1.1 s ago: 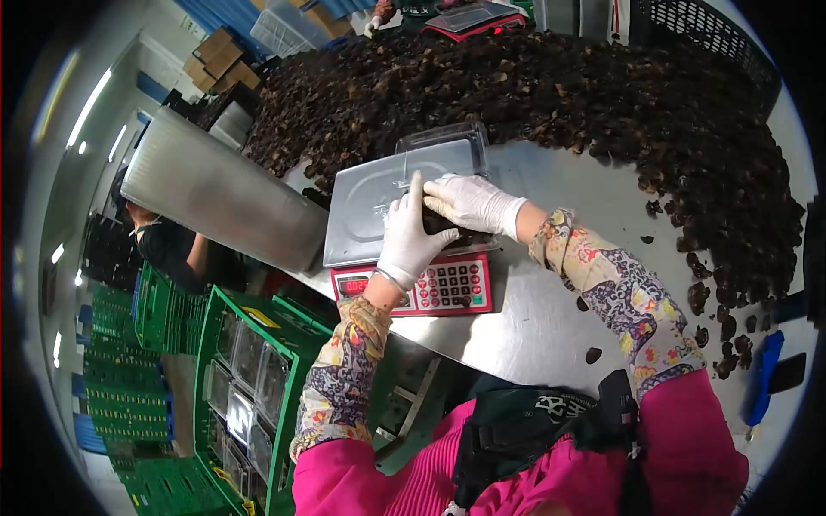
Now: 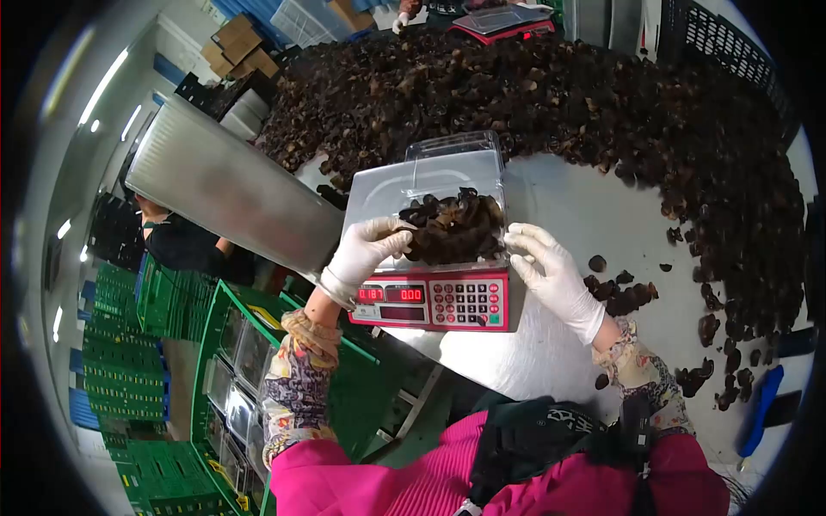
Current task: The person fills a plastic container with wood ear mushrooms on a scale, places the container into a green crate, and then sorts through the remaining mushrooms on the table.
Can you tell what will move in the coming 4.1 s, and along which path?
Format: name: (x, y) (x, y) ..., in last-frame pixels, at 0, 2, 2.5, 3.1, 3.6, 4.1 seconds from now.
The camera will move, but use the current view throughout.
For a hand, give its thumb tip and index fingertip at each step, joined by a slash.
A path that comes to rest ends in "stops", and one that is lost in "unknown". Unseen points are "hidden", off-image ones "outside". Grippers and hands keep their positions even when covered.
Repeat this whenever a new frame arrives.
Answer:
small bunch of wood ear mushrooms: (622, 294) (622, 294) (609, 312) (593, 332) (592, 339) (592, 339)

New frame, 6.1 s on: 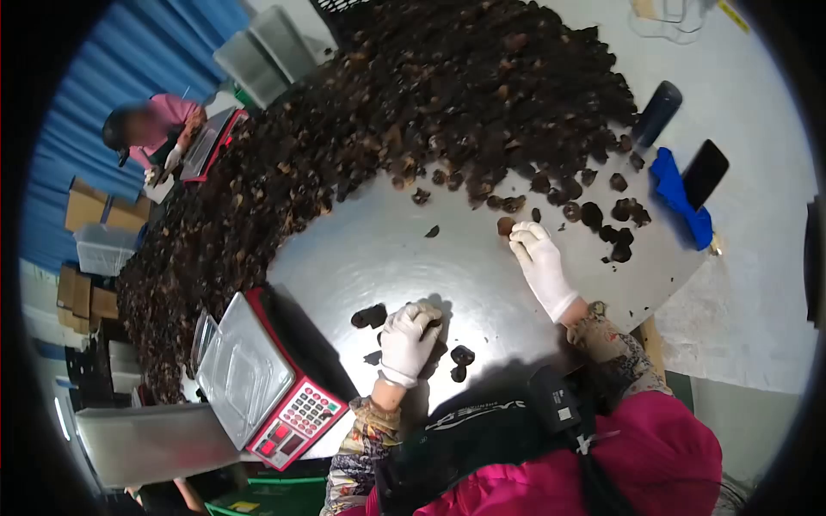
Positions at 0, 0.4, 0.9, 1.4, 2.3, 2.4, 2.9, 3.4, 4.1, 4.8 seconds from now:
small bunch of wood ear mushrooms: (410, 338) (401, 354) (391, 342) (389, 342) (367, 334) (366, 333) (361, 324) (358, 321) (352, 314) (352, 314)
left hand: (441, 332)/(437, 312) (440, 380)/(421, 349) (429, 362)/(431, 353) (455, 361)/(451, 344) (390, 392)/(360, 374) (404, 393)/(365, 373) (374, 364)/(337, 349) (437, 372)/(409, 338) (538, 336)/(535, 298) (459, 266)/(422, 238)
right hand: (510, 249)/(509, 240) (491, 224)/(486, 198) (441, 266)/(434, 258) (413, 308)/(398, 291) (415, 310)/(402, 291) (399, 310)/(386, 290) (400, 273)/(392, 268) (365, 296)/(358, 289) (603, 305)/(597, 313) (608, 293)/(599, 292)

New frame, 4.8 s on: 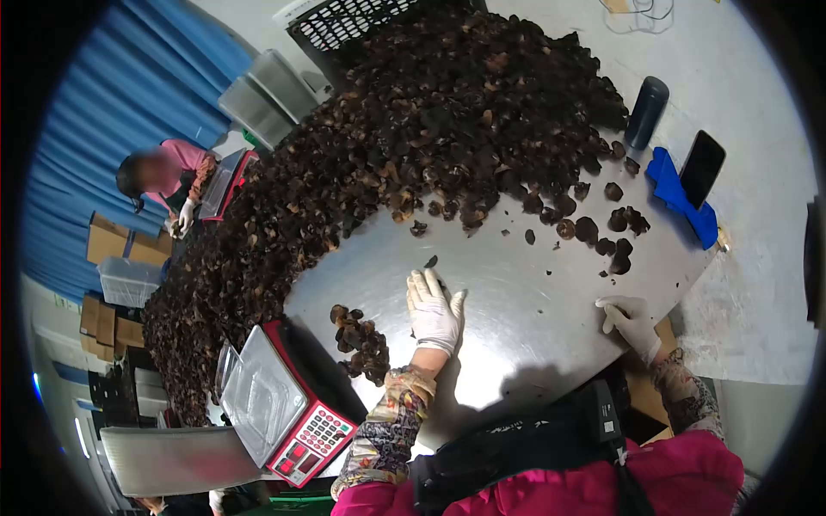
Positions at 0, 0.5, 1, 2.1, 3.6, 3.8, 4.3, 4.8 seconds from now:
left hand: (458, 292)/(421, 268) (422, 295)/(391, 271) (563, 330)/(574, 319) (581, 299)/(584, 268) (603, 338)/(603, 309) (604, 334)/(601, 307) (604, 325)/(608, 289) (605, 323)/(610, 291)
right hand: (606, 307)/(598, 307) (605, 308)/(598, 305) (644, 280)/(631, 274) (646, 280)/(638, 276) (485, 285)/(478, 252) (509, 251)/(498, 220) (479, 244)/(468, 212) (465, 168)/(460, 144)

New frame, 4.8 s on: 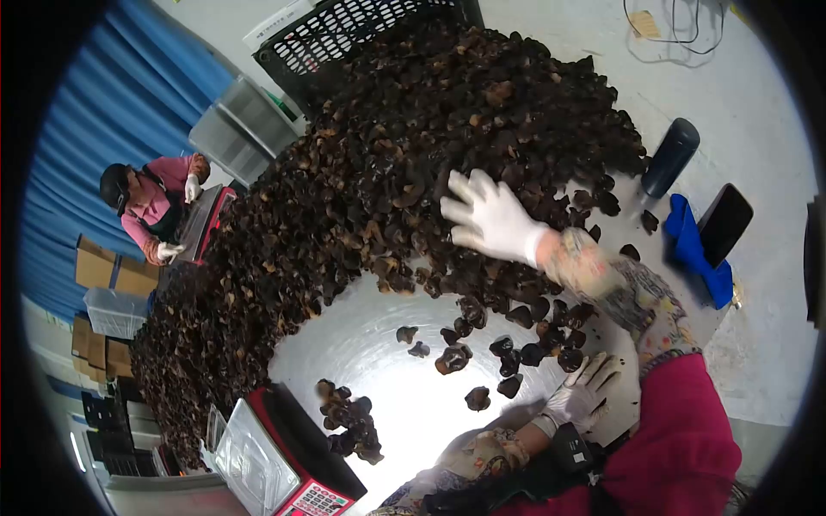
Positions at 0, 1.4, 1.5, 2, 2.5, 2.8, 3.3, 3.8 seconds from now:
left hand: (609, 405)/(617, 370) (606, 404)/(614, 370) (606, 403)/(615, 369) (604, 405)/(612, 371) (605, 402)/(615, 369) (601, 407)/(609, 379) (597, 403)/(606, 371) (637, 369)/(644, 340)
right hand: (461, 237)/(455, 206) (452, 330)/(438, 312) (469, 348)/(447, 332) (422, 291)/(423, 262) (496, 237)/(503, 204) (476, 421)/(451, 398) (491, 349)/(497, 306) (638, 287)/(637, 270)

